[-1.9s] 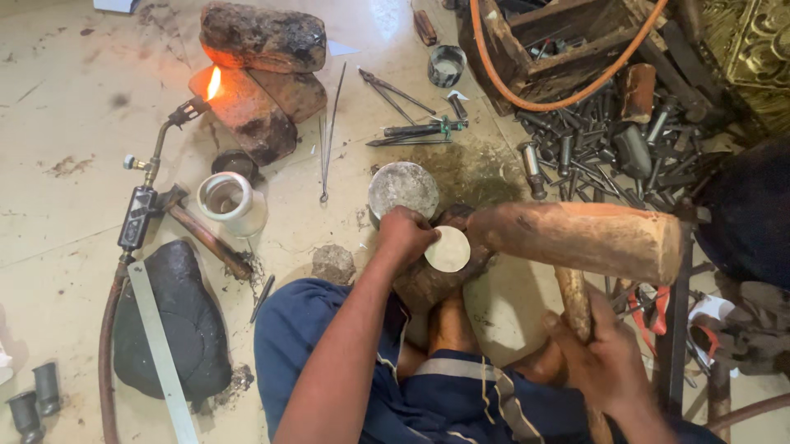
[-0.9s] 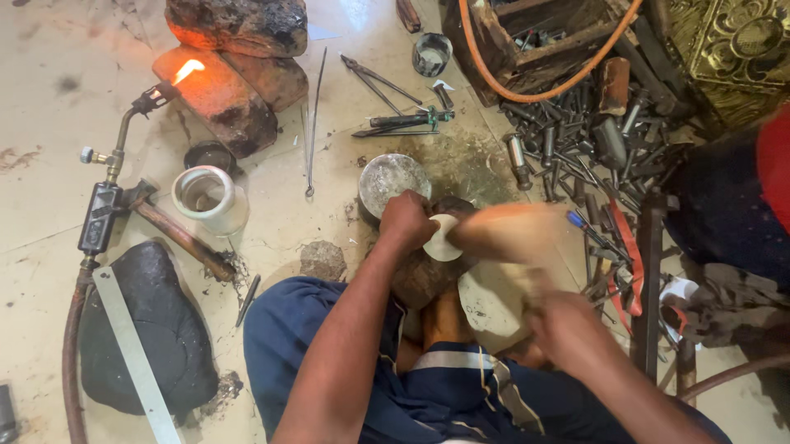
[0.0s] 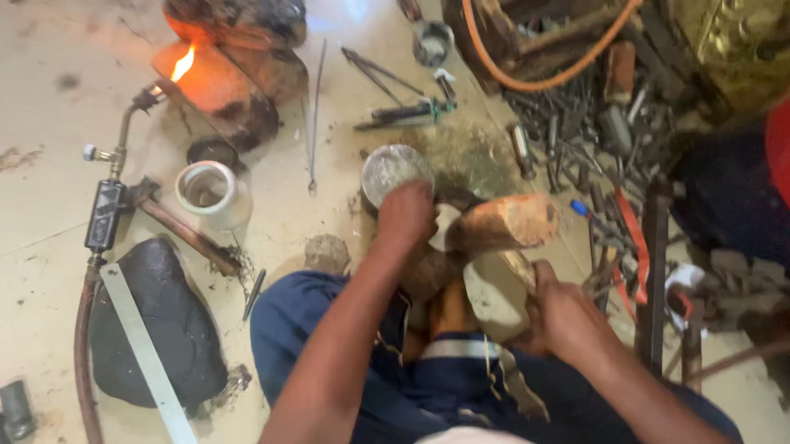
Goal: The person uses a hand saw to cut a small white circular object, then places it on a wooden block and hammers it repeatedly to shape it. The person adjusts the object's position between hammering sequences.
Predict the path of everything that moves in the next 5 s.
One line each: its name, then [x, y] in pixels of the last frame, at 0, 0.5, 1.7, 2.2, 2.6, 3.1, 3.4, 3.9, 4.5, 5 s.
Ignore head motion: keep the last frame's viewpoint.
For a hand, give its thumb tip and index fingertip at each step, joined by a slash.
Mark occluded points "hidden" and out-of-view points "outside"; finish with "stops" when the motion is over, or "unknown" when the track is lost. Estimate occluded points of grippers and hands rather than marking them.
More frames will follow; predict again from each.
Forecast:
wooden mallet: [504, 228] [623, 242] [488, 239] [568, 210] [555, 207] [584, 249] [584, 230] [493, 234] [498, 221] [596, 245]
left hand: [426, 219]/[425, 212] [435, 223]/[437, 210] [428, 228]/[417, 228] [435, 215]/[428, 206] [437, 218]/[424, 216] [430, 217]/[418, 223] [424, 214]/[414, 218] [432, 223]/[434, 210] [431, 224]/[424, 216] [430, 222]/[417, 224]
right hand: [518, 325]/[533, 280] [547, 290]/[564, 263] [520, 331]/[532, 294] [547, 298]/[565, 262] [538, 295]/[550, 264] [544, 286]/[552, 283] [542, 291]/[551, 272] [504, 309]/[518, 279] [524, 313]/[534, 294] [536, 292]/[548, 265]

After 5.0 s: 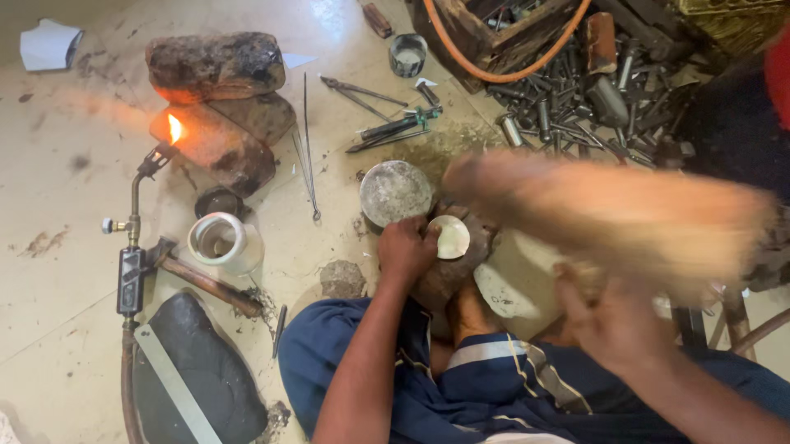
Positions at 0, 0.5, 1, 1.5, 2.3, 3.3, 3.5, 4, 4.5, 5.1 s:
wooden mallet: [607, 224] [503, 234] [635, 205] [510, 229] [493, 224] [499, 233] [549, 207] [511, 229] [496, 226] [619, 208]
right hand: [555, 282]/[562, 253] [549, 309]/[547, 281] [570, 277]/[579, 267] [549, 292]/[553, 275] [545, 303]/[543, 261] [543, 298]/[546, 260] [546, 286]/[556, 256] [540, 312]/[549, 279] [548, 292]/[546, 270] [556, 273]/[565, 251]

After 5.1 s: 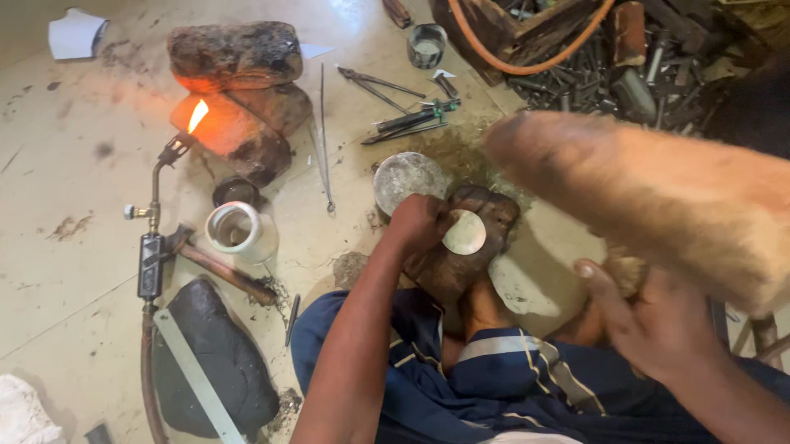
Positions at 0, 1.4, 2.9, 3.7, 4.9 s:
wooden mallet: [642, 207] [587, 190] [595, 199] [569, 232] [570, 225]
left hand: [455, 220]/[445, 219] [451, 222]/[448, 217] [449, 223]/[446, 220] [443, 221]/[431, 226] [446, 216]/[434, 226]
right hand: [573, 272]/[583, 250] [583, 282]/[587, 258] [568, 278]/[585, 260] [558, 293]/[572, 284] [560, 287]/[570, 280]

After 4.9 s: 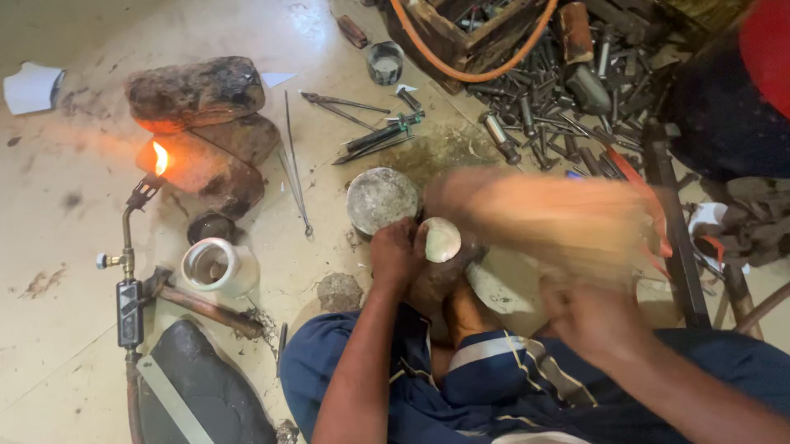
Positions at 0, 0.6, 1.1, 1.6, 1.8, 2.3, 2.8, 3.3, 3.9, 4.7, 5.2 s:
wooden mallet: [543, 222] [537, 189] [487, 228] [481, 225] [580, 218] [487, 240] [550, 193] [518, 223] [478, 231] [527, 187] [542, 214]
left hand: [426, 226]/[415, 237] [418, 231]/[409, 244] [428, 223]/[421, 218] [421, 232]/[413, 230] [425, 229]/[412, 235] [420, 234]/[409, 242] [425, 229]/[420, 224] [423, 229]/[411, 237] [417, 230]/[401, 230] [424, 227]/[413, 233] [418, 231]/[408, 243]
right hand: [541, 284]/[551, 275] [540, 283]/[549, 251] [535, 303]/[531, 277] [538, 293]/[537, 262] [547, 287]/[551, 271] [546, 304]/[539, 285] [557, 278]/[558, 246] [538, 287]/[538, 267] [542, 300]/[534, 280] [541, 284]/[552, 260] [534, 284]/[541, 261]

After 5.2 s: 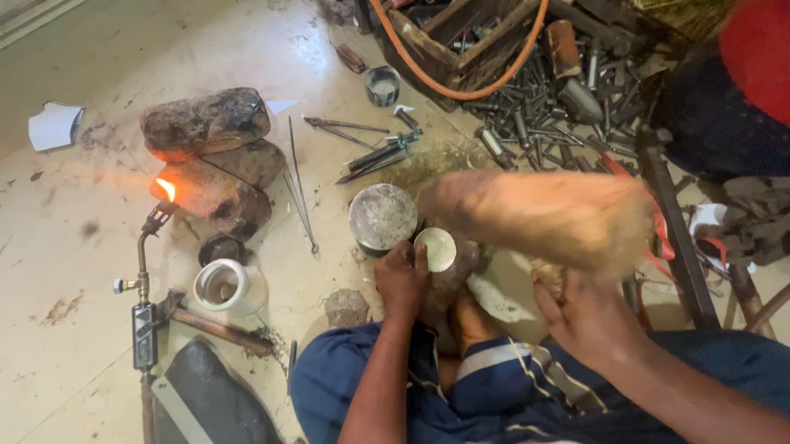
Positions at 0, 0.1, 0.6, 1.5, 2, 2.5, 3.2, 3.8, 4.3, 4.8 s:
small white round metal disc: [436, 249] [430, 249] [419, 287] [550, 352] [544, 354] [575, 335] [567, 333] stops
wooden mallet: [541, 222] [486, 237] [491, 374] [501, 382] stops
left hand: [422, 244]/[412, 257] [423, 244]/[414, 259] [425, 274]/[435, 275] [521, 347]/[529, 340] [519, 349]/[526, 349] [438, 306]/[393, 258] [412, 298]/[383, 256] [424, 322]/[421, 266] [400, 305]/[352, 272] [398, 275]/[389, 282]
right hand: [538, 292]/[544, 268] [535, 307]/[530, 274] [553, 427]/[544, 407] [589, 352]/[558, 352] [577, 348]/[550, 349] [608, 335]/[590, 333] [598, 331]/[581, 332] [594, 334]/[577, 333] [595, 329]/[578, 329] [598, 330]/[582, 330]

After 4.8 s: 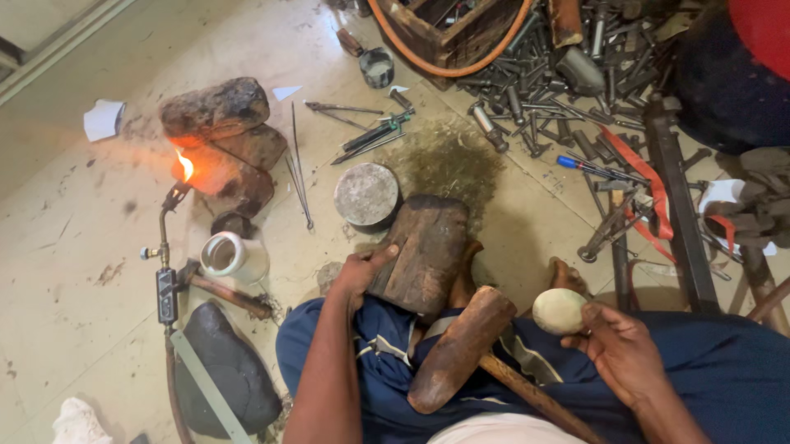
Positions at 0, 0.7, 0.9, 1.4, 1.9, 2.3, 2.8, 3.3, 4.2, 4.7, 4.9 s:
small white round metal disc: [560, 311] [558, 316] [558, 311] [561, 308] [565, 313] [565, 306] [567, 304] [558, 311] [405, 222] [425, 220] [424, 221]
wooden mallet: [464, 350] [464, 350] [464, 350] [464, 350] [464, 350] [464, 350] [464, 350] [464, 350] [507, 343] [553, 181] [470, 186]
dark wooden block: [421, 254] [370, 279] [374, 301] [414, 258] [408, 250] [417, 255] [423, 224] [422, 218] [422, 231] stops
left hand: [394, 252]/[389, 258] [367, 293]/[317, 272] [365, 282]/[338, 264] [408, 244]/[390, 235] [386, 286]/[361, 196] [397, 307]/[372, 229] [421, 273]/[389, 211] [416, 266]/[382, 211] [389, 217]/[382, 210] [410, 216]/[403, 211] [405, 216]/[402, 212]
right hand: [591, 311]/[575, 311] [589, 314]/[571, 313] [587, 308]/[569, 307] [592, 307]/[575, 309] [595, 311]/[577, 310] [596, 305]/[577, 303] [597, 302]/[578, 301] [588, 311]/[570, 310] [571, 373]/[554, 359] [564, 281]/[566, 252] [498, 260]/[500, 222]

